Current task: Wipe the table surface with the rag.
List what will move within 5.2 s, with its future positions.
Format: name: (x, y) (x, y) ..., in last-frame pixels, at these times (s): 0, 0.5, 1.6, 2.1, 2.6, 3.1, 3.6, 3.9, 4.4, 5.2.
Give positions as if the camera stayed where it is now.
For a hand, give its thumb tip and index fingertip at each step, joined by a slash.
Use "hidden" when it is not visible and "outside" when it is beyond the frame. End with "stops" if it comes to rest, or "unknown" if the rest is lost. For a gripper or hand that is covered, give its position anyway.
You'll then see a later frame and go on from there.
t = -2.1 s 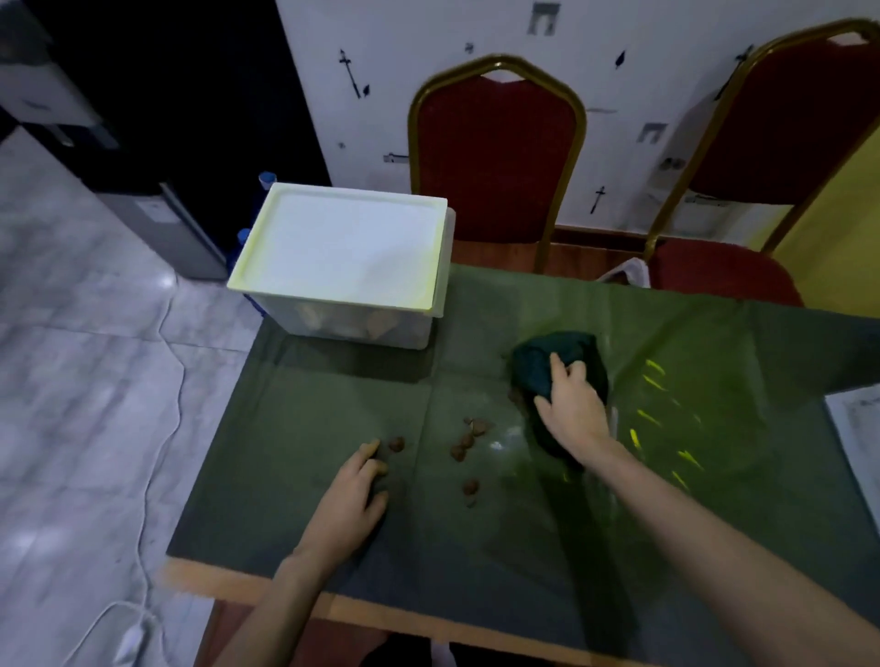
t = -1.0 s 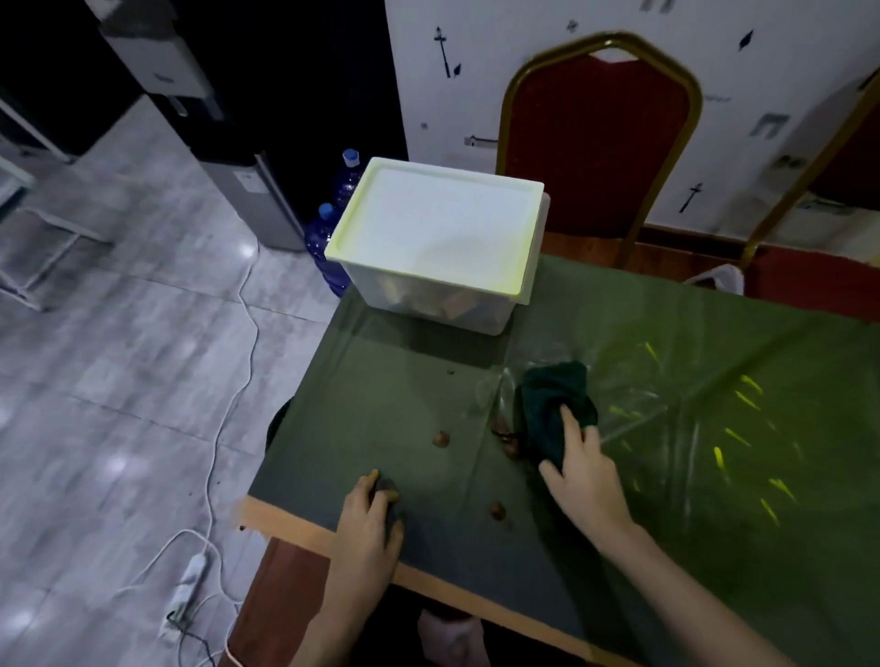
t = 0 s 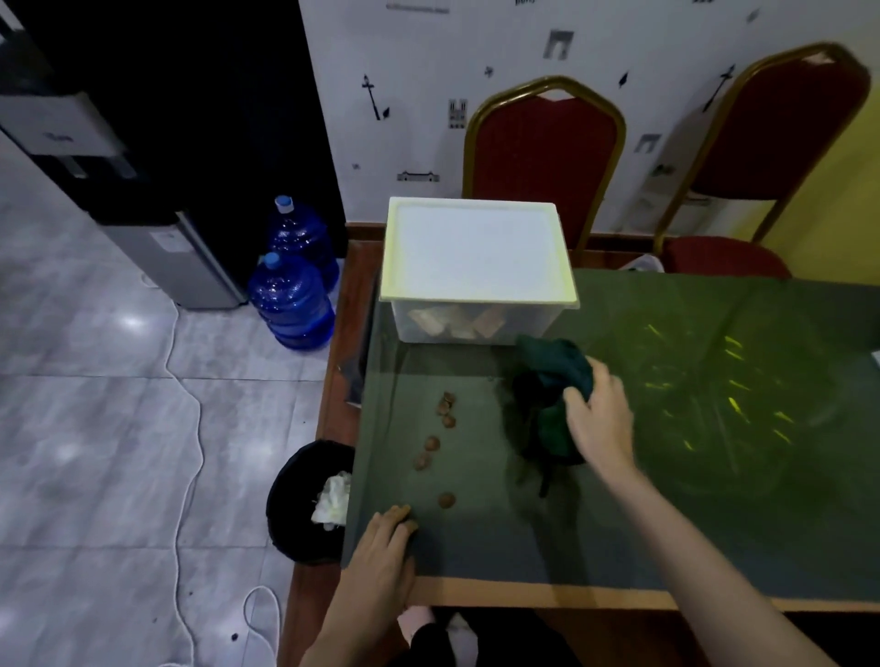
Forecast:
dark green rag: (550, 392) (519, 386) (611, 492) (553, 522) (432, 467) (435, 413) (367, 408) (473, 452) (370, 463) (411, 480)
small brown nut shell scraps: (437, 435) (437, 435) (437, 435) (437, 435) (390, 425) (392, 446) (391, 474) (390, 491) hidden hidden
left hand: (401, 566)/(410, 535) (400, 579)/(411, 543) (403, 563)/(409, 539) (397, 573)/(410, 546) (380, 569)/(389, 545) (363, 582)/(341, 530) (364, 592)/(342, 538) (364, 596)/(343, 537) (369, 588)/(344, 533) (364, 588)/(340, 535)
right hand: (570, 390)/(586, 360) (493, 406)/(491, 363) (616, 558)/(631, 443) (555, 547)/(560, 489) (436, 486)/(446, 438) (440, 437)/(431, 392) (388, 422)/(367, 383) (491, 478)/(474, 427) (366, 488)/(375, 444) (421, 508)/(411, 460)

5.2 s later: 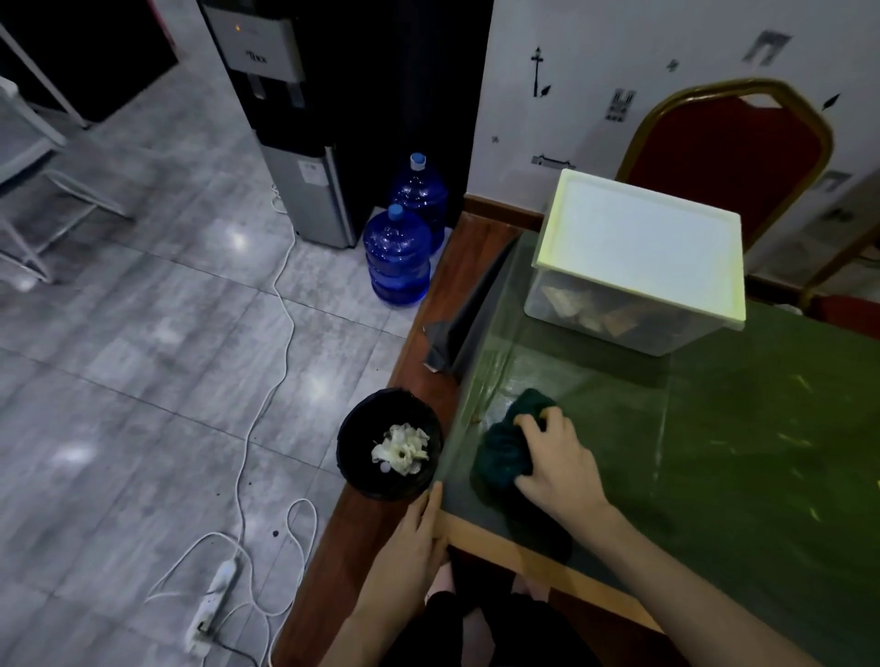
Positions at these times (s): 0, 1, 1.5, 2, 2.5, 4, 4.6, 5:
dark green rag: (514, 447) (566, 431) (769, 553) (856, 463) (774, 442) (771, 431) outside (796, 381)
left hand: (446, 529)/(435, 474) (461, 492)/(461, 470) (669, 512)/(674, 497) (745, 411)/(739, 395) (687, 409)/(677, 384) (694, 354)/(706, 333) (692, 357)/(699, 337) (712, 338)/(717, 321)
right hand: (518, 476)/(519, 429) (585, 456)/(581, 404) (784, 592)/(800, 532) (873, 503)/(867, 443) (734, 489)/(739, 417) (734, 446)/(739, 421) outside (780, 398)/(780, 366)

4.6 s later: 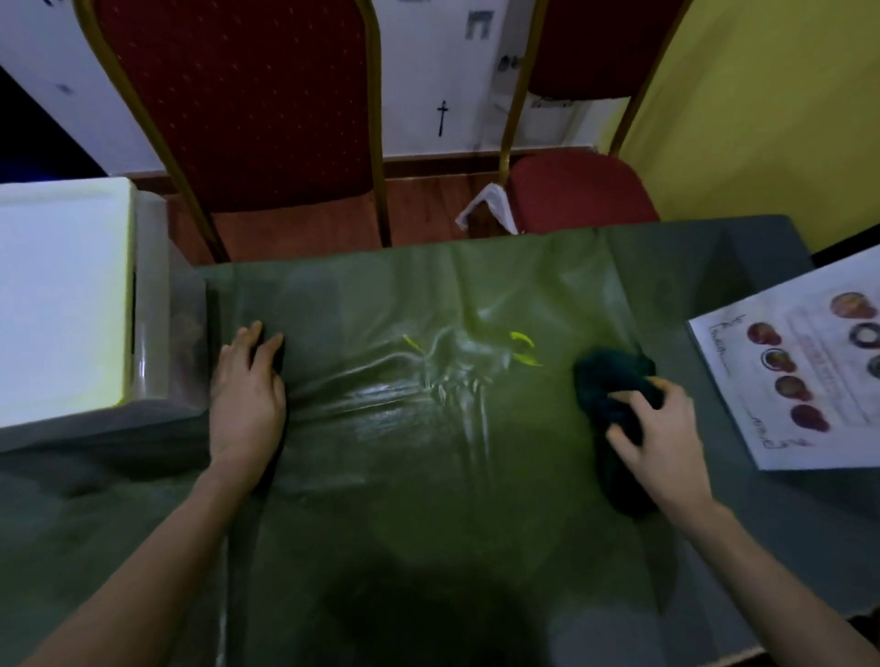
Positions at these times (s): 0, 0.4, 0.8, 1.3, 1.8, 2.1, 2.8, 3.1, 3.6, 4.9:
dark green rag: (619, 413) (372, 363) (544, 338) (401, 389) (581, 383) (441, 467) (576, 397) (465, 380) (439, 376) (674, 494)
left hand: (269, 375)/(272, 341) (285, 337)/(289, 306) (290, 336)/(290, 308) (291, 334)/(291, 306) (292, 332)/(292, 306) (286, 329)/(290, 307) (284, 332)/(289, 308) (282, 336)/(287, 310) (288, 333)/(288, 309) (293, 333)/(289, 311)
right hand: (616, 433)/(619, 401) (357, 398)/(346, 354) (550, 369)/(540, 331) (403, 417)/(379, 385) (591, 413)/(579, 374) (460, 518)/(433, 487) (586, 411)/(579, 382) (466, 397)/(456, 361) (439, 404)/(426, 357) (675, 515)/(681, 472)

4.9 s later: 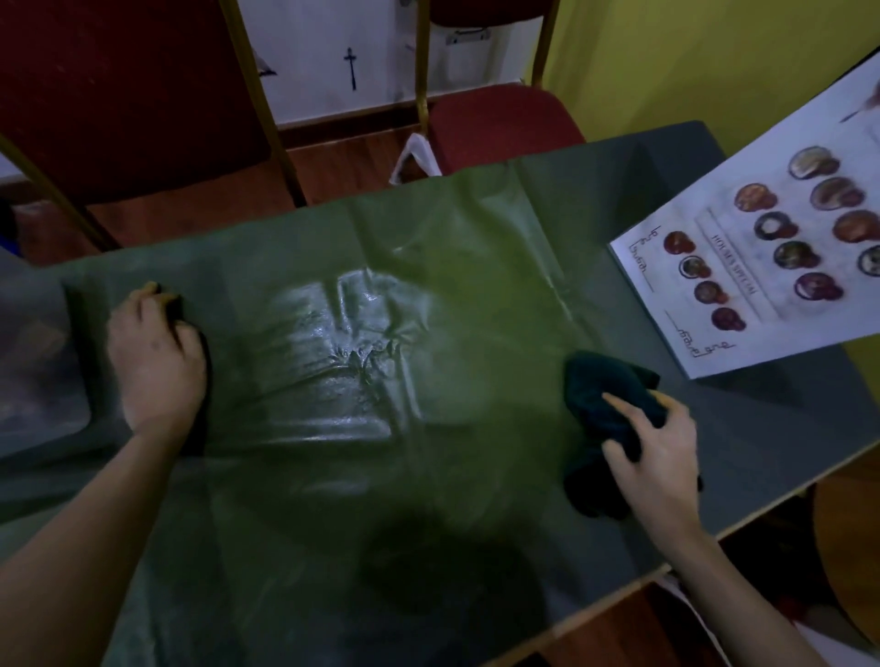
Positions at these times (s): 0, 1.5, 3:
dark green rag: (608, 419) (440, 458) outside
left hand: (178, 324)/(171, 300) (337, 428)/(336, 392) (868, 555)/(854, 526)
right hand: (611, 439)/(612, 396) (437, 514)/(446, 416) outside

